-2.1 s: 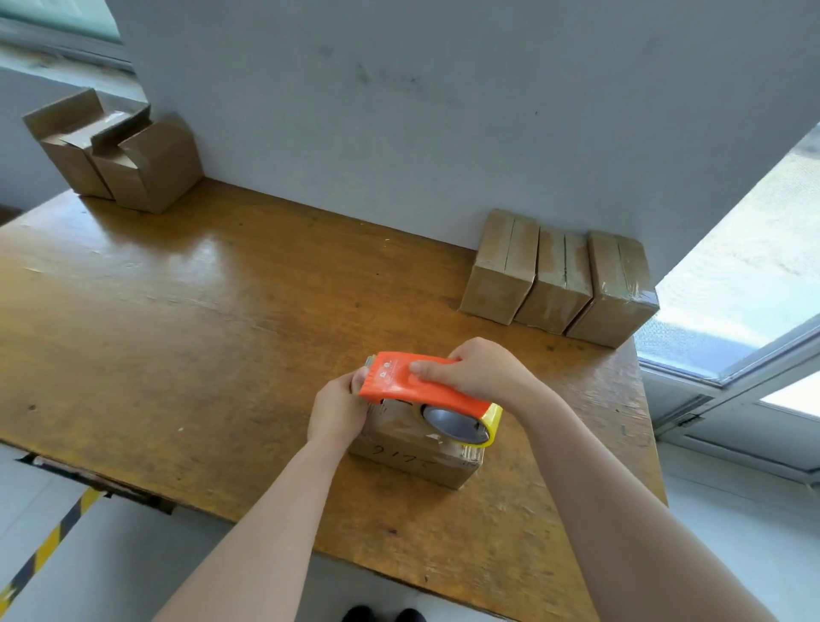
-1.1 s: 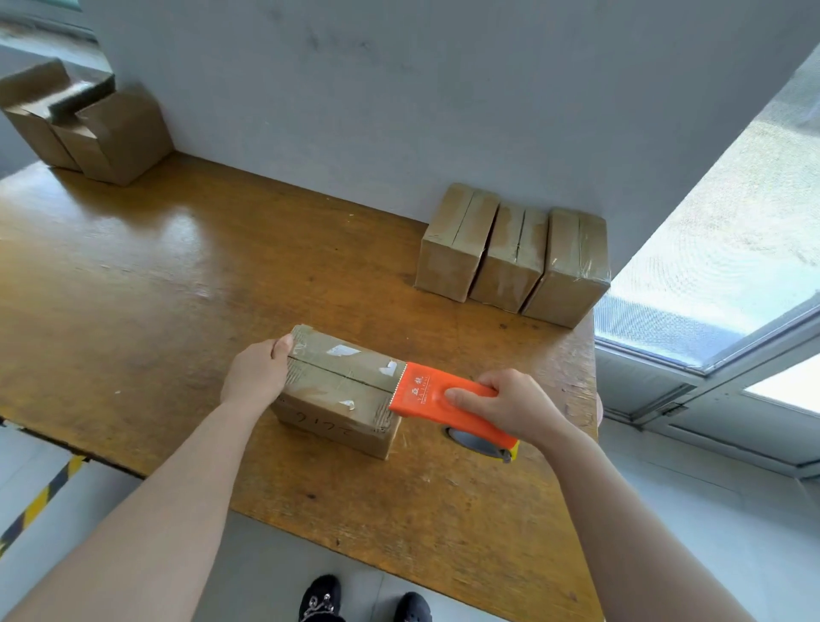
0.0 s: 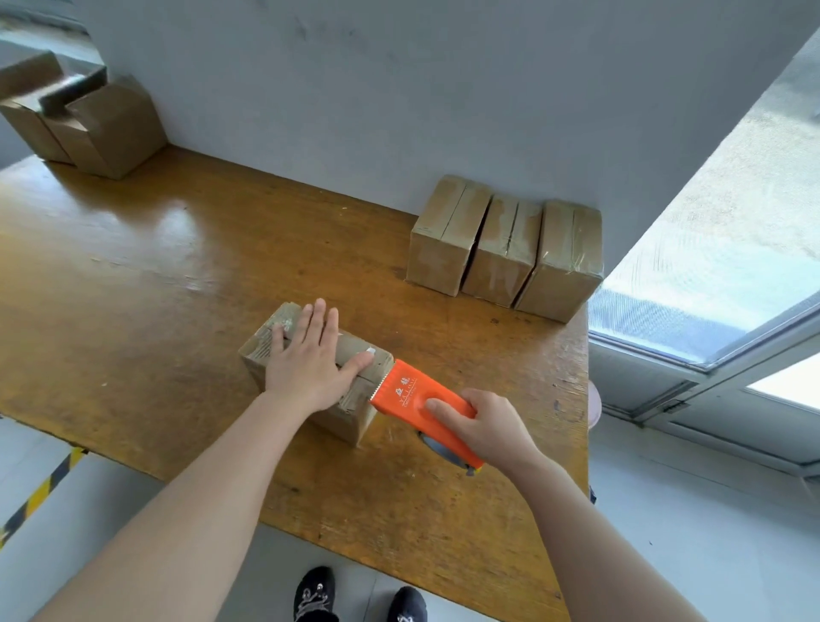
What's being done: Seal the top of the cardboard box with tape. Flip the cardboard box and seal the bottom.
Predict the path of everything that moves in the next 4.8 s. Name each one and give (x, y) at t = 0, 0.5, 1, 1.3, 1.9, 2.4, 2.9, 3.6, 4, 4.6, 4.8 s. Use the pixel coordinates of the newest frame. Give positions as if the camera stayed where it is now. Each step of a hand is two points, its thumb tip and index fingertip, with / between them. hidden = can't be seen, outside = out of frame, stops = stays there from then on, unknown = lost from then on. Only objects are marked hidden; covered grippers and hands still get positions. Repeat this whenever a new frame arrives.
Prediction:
orange tape dispenser: (427, 412) (440, 428) (419, 414) (411, 404) (414, 441) (426, 400) (371, 353) (320, 361) (325, 362) (328, 361) (338, 361)
left hand: (369, 351)/(330, 305) (368, 350)/(332, 302) (367, 349)/(331, 302) (367, 348)/(333, 303) (368, 353)/(335, 306) (378, 360)/(337, 323) (321, 414)/(331, 336) (260, 324)/(275, 338) (277, 321)/(276, 339) (277, 327)/(282, 336) (277, 337)/(284, 351)
right hand: (425, 398)/(455, 424) (438, 413)/(463, 435) (405, 389)/(442, 413) (410, 374)/(430, 395) (398, 421)/(406, 416) (426, 374)/(457, 402) (366, 330)/(398, 367) (310, 348)/(335, 356) (311, 349)/(340, 359) (320, 344)/(347, 352) (319, 338)/(348, 343)

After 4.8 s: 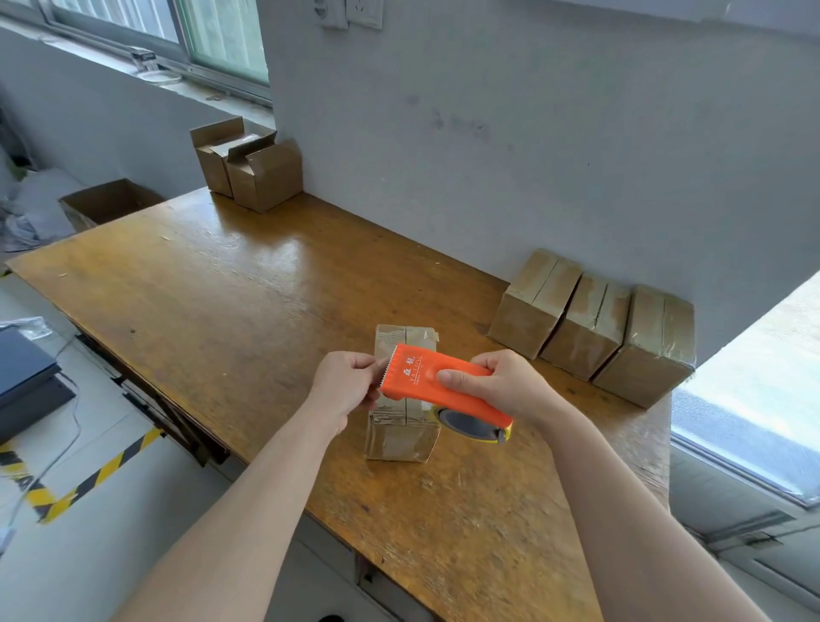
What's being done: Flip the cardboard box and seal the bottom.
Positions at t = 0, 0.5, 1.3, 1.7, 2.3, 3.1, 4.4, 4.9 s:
orange tape dispenser: (445, 390) (508, 415) (506, 418) (503, 416) (483, 424) (479, 425) (476, 433) (505, 457)
small cardboard box with white label scraps: (404, 396) (404, 396) (404, 396) (404, 396) (398, 391) (402, 389) (417, 376) (420, 376)
left hand: (390, 360)/(394, 373) (358, 406)/(360, 416) (364, 415)/(366, 424) (364, 421)/(368, 433) (347, 417)/(349, 409) (351, 416)/(346, 402) (411, 384)/(379, 350) (412, 384)/(382, 351)
right hand: (438, 365)/(452, 377) (489, 396)/(516, 411) (483, 402)/(507, 415) (475, 398)/(500, 406) (460, 403)/(483, 414) (457, 404)/(479, 415) (456, 412)/(475, 429) (482, 444)/(496, 457)

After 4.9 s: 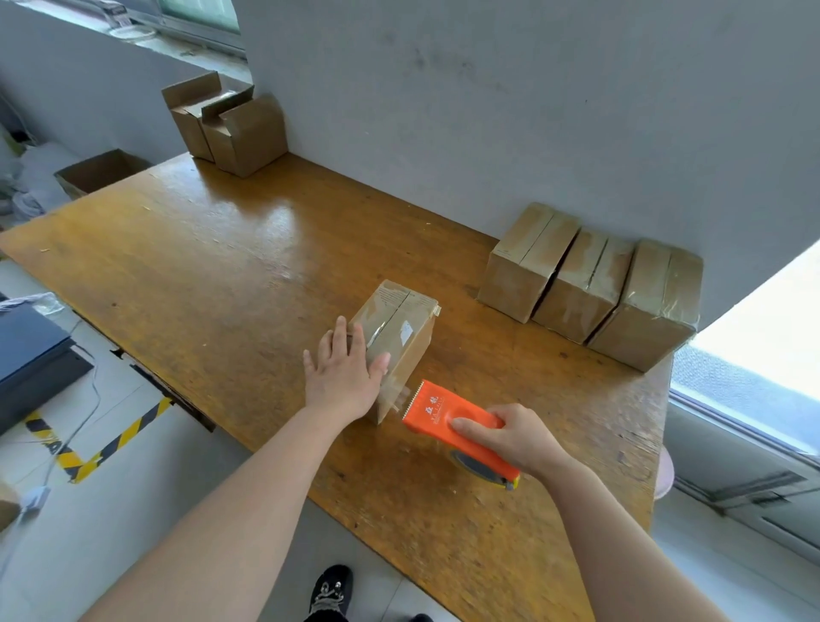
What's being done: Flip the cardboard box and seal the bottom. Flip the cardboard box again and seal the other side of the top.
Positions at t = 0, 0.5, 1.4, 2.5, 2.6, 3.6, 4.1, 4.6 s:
orange tape dispenser: (459, 430) (437, 430) (388, 455) (425, 392) (422, 399) stops
small cardboard box with white label scraps: (391, 344) (394, 344) (404, 346) (383, 345) (385, 345) (371, 334) (373, 324) (378, 316)
left hand: (384, 352)/(355, 319) (388, 354)/(355, 320) (400, 364)/(374, 324) (352, 349)/(346, 317) (352, 352)/(341, 319) (341, 365)/(326, 314) (352, 355)/(346, 313) (340, 313)/(343, 278)
right hand: (452, 413)/(471, 425) (421, 406)/(461, 426) (404, 422)/(411, 417) (410, 400)/(446, 395) (385, 385)/(413, 405) (372, 393)/(391, 401) (379, 362)/(391, 328) (374, 344)/(395, 344)

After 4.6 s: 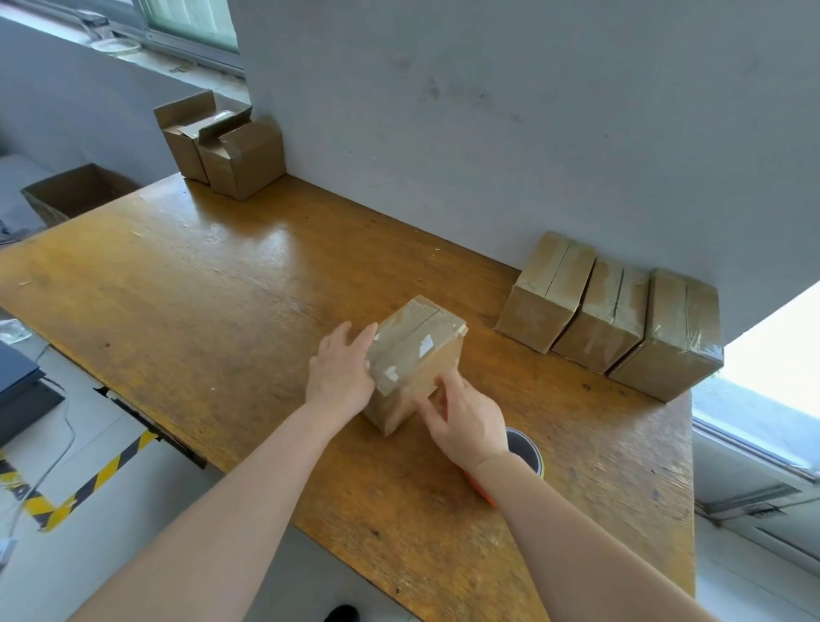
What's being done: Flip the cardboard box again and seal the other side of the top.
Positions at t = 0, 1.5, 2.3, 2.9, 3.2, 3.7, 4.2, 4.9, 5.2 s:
orange tape dispenser: (500, 464) (483, 423) (455, 422) (459, 426) (454, 424) (459, 418) (490, 421) stops
small cardboard box with white label scraps: (413, 360) (379, 371) (400, 383) (400, 383) (400, 383) (400, 383) (400, 383) (400, 383) (408, 383)
left hand: (370, 356)/(371, 318) (432, 408)/(411, 358) (426, 367)/(444, 367) (411, 377)/(408, 387) (403, 374)/(398, 386) (342, 374)/(342, 388) (341, 392)/(345, 402) (353, 396)/(342, 382) (354, 393)/(365, 383)
right hand: (412, 392)/(431, 389) (482, 384)/(489, 425) (445, 388)/(464, 411) (449, 388)/(467, 413) (446, 385)/(466, 415) (438, 385)/(480, 408) (465, 395)/(508, 415) (464, 398)/(502, 412) (462, 397)/(499, 412)

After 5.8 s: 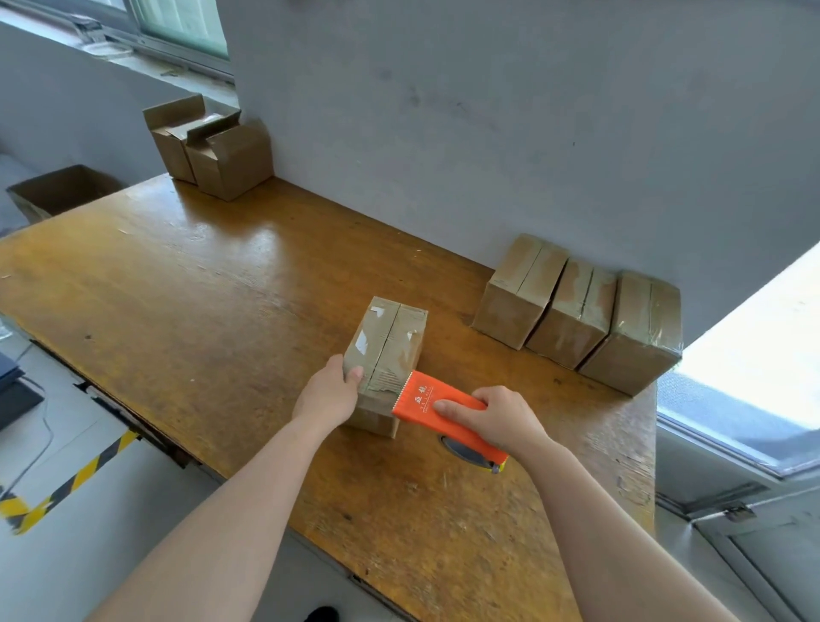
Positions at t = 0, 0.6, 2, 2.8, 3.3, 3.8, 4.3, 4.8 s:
orange tape dispenser: (448, 417) (455, 435) (438, 424) (468, 442) stops
small cardboard box with white label scraps: (384, 363) (393, 364) (375, 361) (376, 359) (375, 357) (364, 344) stops
left hand: (356, 364)/(350, 363) (360, 364)/(350, 357) (354, 363)/(343, 365) (341, 392)/(351, 369) (333, 384)/(327, 395) (305, 390)/(307, 392) (332, 374)/(339, 347) (336, 367)/(345, 343)
right hand: (433, 398)/(460, 415) (438, 414)/(479, 433) (427, 403)/(452, 417) (381, 396)/(410, 408) (388, 394)/(409, 412) (411, 382)/(412, 365) (381, 392)/(383, 373) (368, 380)/(384, 368)

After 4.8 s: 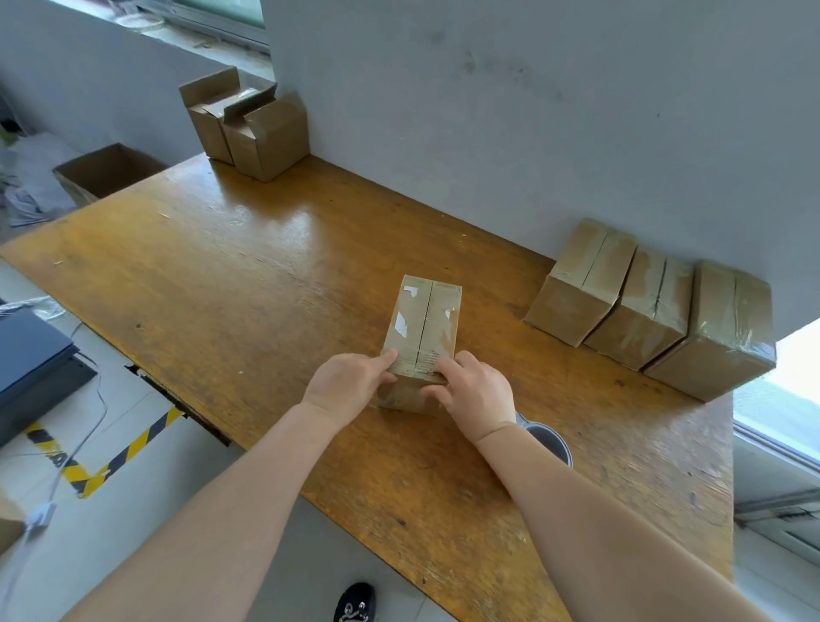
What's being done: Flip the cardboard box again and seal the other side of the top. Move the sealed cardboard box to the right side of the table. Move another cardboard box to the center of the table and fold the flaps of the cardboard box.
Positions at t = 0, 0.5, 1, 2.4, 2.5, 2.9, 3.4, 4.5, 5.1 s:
small cardboard box with white label scraps: (422, 340) (424, 341) (432, 341) (533, 273) stops
left hand: (388, 367)/(396, 340) (385, 387)/(393, 336) (400, 363)/(399, 325) (494, 251)/(500, 240) (496, 251)/(500, 236) (426, 249)/(428, 236) (239, 236)/(244, 228) (199, 129)/(202, 107) (241, 122)/(241, 113)
right hand: (422, 381)/(438, 367) (433, 379)/(439, 357) (435, 383)/(458, 341) (542, 269)/(541, 271) (539, 269)/(541, 269) (473, 272)/(486, 266) (314, 262)/(328, 244) (226, 131)/(245, 124) (247, 132)/(271, 122)

